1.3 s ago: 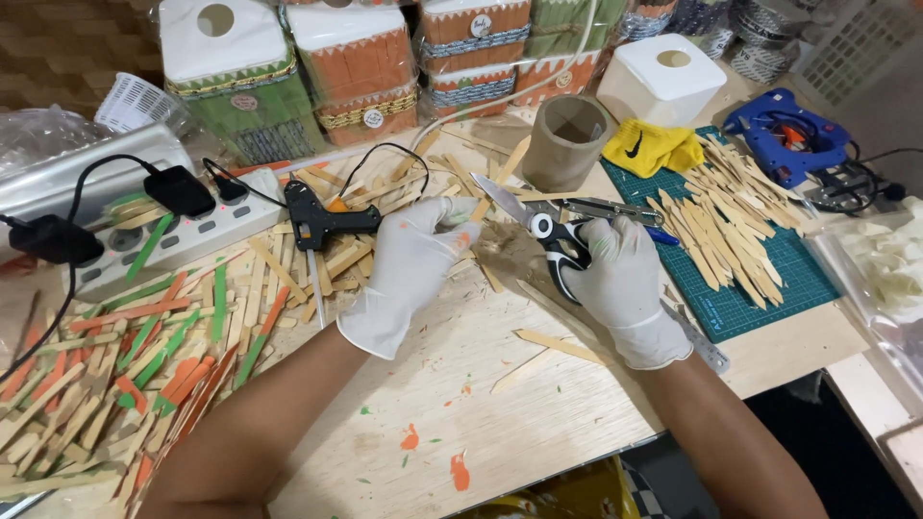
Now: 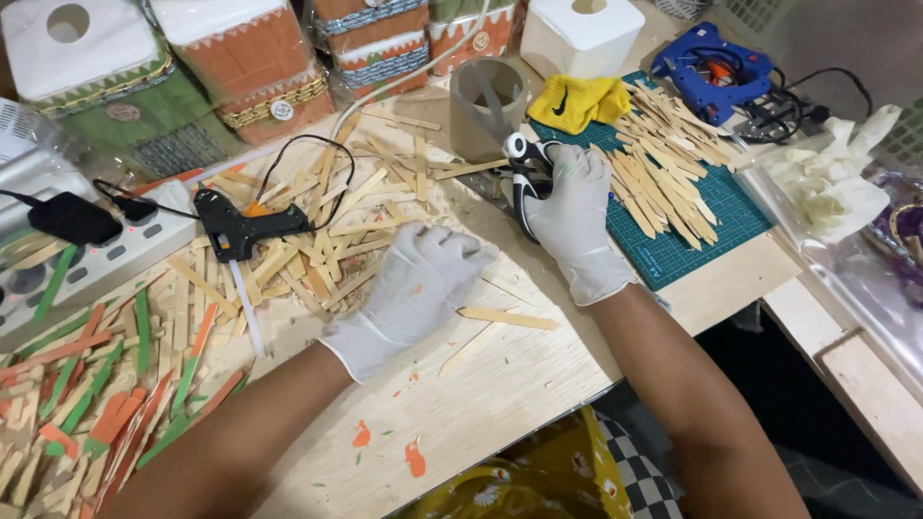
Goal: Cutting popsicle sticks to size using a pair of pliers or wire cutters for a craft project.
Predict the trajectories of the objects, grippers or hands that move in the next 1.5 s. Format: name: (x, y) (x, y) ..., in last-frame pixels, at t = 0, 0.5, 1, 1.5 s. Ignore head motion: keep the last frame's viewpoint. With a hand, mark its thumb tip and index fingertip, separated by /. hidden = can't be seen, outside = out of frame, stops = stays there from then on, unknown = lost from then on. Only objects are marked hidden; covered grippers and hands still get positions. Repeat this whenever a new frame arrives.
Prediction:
black and white handled scissors: (518, 150) (539, 137) (482, 214) (513, 174)
left hand: (474, 275)/(479, 262) (459, 236)/(460, 227) (436, 182)/(420, 157) (452, 198)/(433, 173)
right hand: (518, 184)/(543, 159) (524, 170)/(544, 163) (460, 249)/(466, 236) (478, 201)/(497, 204)

